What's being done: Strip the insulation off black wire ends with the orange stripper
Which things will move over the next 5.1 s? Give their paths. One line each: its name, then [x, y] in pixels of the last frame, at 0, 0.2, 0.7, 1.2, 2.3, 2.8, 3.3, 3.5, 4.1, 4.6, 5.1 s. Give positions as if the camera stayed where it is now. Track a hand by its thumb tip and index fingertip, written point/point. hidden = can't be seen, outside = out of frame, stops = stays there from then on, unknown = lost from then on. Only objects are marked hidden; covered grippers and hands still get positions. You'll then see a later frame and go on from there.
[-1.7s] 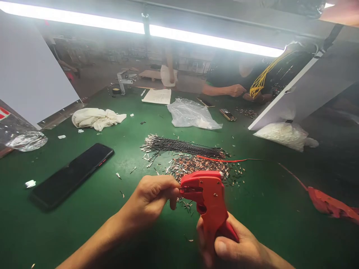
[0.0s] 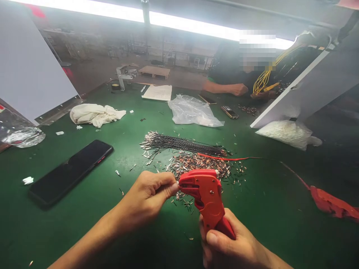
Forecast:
orange wire stripper: [210, 203] [211, 203] [219, 193] [216, 197] [213, 197] [212, 197] [211, 202] [212, 201] [213, 198] [213, 198] [212, 194]
short black wire: [179, 184] [180, 183] [181, 182] [183, 181] [181, 180] [128, 182] [127, 181] [127, 181] [125, 177] stops
left hand: [179, 185]/[167, 201] [179, 183]/[173, 196] [179, 179]/[173, 190] [179, 178]/[180, 183] [170, 182]/[180, 189] [175, 185]/[179, 190] [175, 185]/[181, 189] [174, 185]/[180, 189] [174, 182]/[179, 185] stops
right hand: [208, 237]/[208, 253] [208, 235]/[209, 253] [217, 218]/[214, 230] [214, 218]/[214, 233] [220, 225]/[209, 242] [219, 225]/[206, 239] [215, 233]/[209, 255] [214, 230]/[210, 256] [214, 223]/[210, 241] [214, 220]/[218, 248] [224, 217]/[203, 235]

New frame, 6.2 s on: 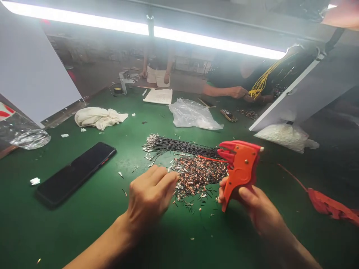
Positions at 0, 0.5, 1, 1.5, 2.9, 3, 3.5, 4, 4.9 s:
orange wire stripper: [241, 169] [196, 199] [198, 209] [198, 209] [198, 209] [198, 209] [198, 209] [198, 186] [206, 192]
short black wire: hidden hidden [196, 187] [195, 191] [194, 191] [194, 191] [190, 186] [177, 171] [177, 174]
left hand: [174, 179]/[177, 180] [172, 181]/[180, 181] [180, 191]/[192, 189] [185, 194]/[192, 193] [190, 196]/[192, 209] [191, 197]/[193, 211] [184, 189]/[186, 194] [173, 178]/[177, 177] [172, 176]/[175, 180]
right hand: [241, 185]/[224, 187] [201, 211]/[207, 193] [208, 192]/[203, 188] [205, 194]/[200, 196] [198, 193]/[198, 196] [200, 189]/[200, 193] [197, 197]/[194, 191] [210, 205]/[204, 195] [215, 227]/[200, 220]

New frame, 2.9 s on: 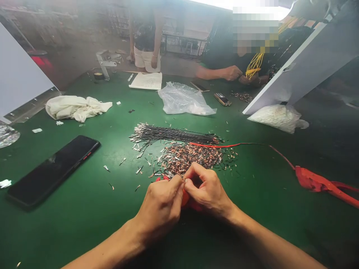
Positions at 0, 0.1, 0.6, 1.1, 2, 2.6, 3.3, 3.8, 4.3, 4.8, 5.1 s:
orange wire stripper: [186, 200] [186, 200] [186, 200] [186, 174] [194, 181] [195, 181] [196, 183] [197, 172] [223, 150] [207, 157] [200, 164]
short black wire: [183, 180] [183, 179] [178, 175] [163, 162] [162, 165] hidden hidden [168, 163] [178, 173] [189, 183] [191, 190]
left hand: [179, 186]/[181, 198] [180, 187]/[183, 200] [171, 180]/[174, 184] [158, 169]/[163, 167] [157, 168]/[161, 171] [158, 172]/[164, 173] [160, 174]/[168, 174] [161, 170]/[166, 169] [171, 182]/[177, 181] [177, 186]/[182, 184] [183, 196]/[189, 193]
right hand: [188, 181]/[188, 185] [190, 177]/[190, 182] [187, 185]/[183, 180] [200, 192]/[194, 183] [203, 215]/[189, 209] [202, 214]/[195, 211] [198, 216]/[197, 218] [206, 196]/[195, 201] [209, 176]/[205, 168] [198, 181]/[195, 175] [196, 188]/[194, 181]

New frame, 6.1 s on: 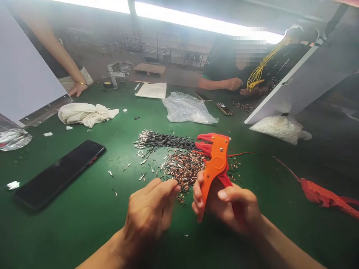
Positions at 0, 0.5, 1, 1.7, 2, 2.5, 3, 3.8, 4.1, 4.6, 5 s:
orange wire stripper: [217, 165] [204, 190] [207, 189] [205, 187] [204, 185] [200, 185] [199, 184] [211, 169] [208, 174] [207, 170] [218, 162]
short black wire: hidden hidden hidden hidden [184, 180] hidden hidden hidden [195, 207] [195, 199] [194, 186]
left hand: [174, 188]/[177, 186] [174, 190]/[180, 188] [180, 196]/[188, 198] [181, 190]/[187, 185] [185, 183]/[186, 186] [192, 189]/[197, 182] [192, 188]/[194, 186] [189, 205]/[199, 204] [189, 205]/[195, 205] [185, 203]/[189, 208] [180, 195]/[182, 205]
right hand: [222, 195]/[204, 183] [223, 232]/[196, 227] [225, 227]/[203, 233] [220, 202]/[206, 225] [222, 203]/[205, 220] [218, 207]/[202, 226] [206, 193]/[202, 219] [204, 194]/[198, 188] [203, 202]/[195, 196] [201, 201]/[196, 191] [209, 189]/[203, 179]

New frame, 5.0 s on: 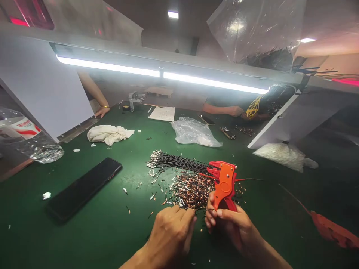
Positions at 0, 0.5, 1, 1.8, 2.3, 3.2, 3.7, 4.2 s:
orange wire stripper: [224, 187] [226, 189] [223, 189] [223, 189] [220, 191] [216, 196] [217, 206] [220, 205]
short black wire: [203, 209] [203, 212] [204, 217] [202, 213] [204, 214] [162, 194] [150, 183] [147, 199]
left hand: [190, 217]/[192, 227] [186, 220]/[189, 228] [193, 226]/[192, 235] [188, 217]/[191, 221] [192, 215]/[194, 210] [195, 202]/[194, 212] [170, 177]/[174, 177] [172, 184]/[175, 177]
right hand: [217, 213]/[211, 203] [216, 212]/[211, 203] [217, 214]/[212, 204] [216, 212]/[211, 204] [212, 218]/[207, 210] [212, 230]/[205, 218] [225, 255]/[209, 235] [226, 252]/[210, 232]

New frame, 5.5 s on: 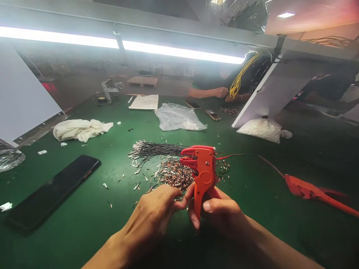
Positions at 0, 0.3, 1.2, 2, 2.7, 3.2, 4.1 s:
orange wire stripper: [204, 177] [201, 176] [197, 192] [192, 200] [194, 195] [194, 197] [194, 200]
short black wire: hidden hidden [162, 177] [161, 184] [162, 184] [162, 188] [161, 192]
left hand: [176, 202]/[183, 199] [149, 181]/[153, 182] [156, 185]/[161, 181] [153, 190]/[161, 188] [157, 187]/[165, 189] [157, 190]/[163, 198] [157, 192]/[160, 206]
right hand: [206, 208]/[186, 197] [207, 211]/[189, 200] [207, 236]/[188, 224] [203, 241]/[185, 233] [205, 238]/[188, 234] [204, 237]/[189, 237] [198, 236]/[186, 233]

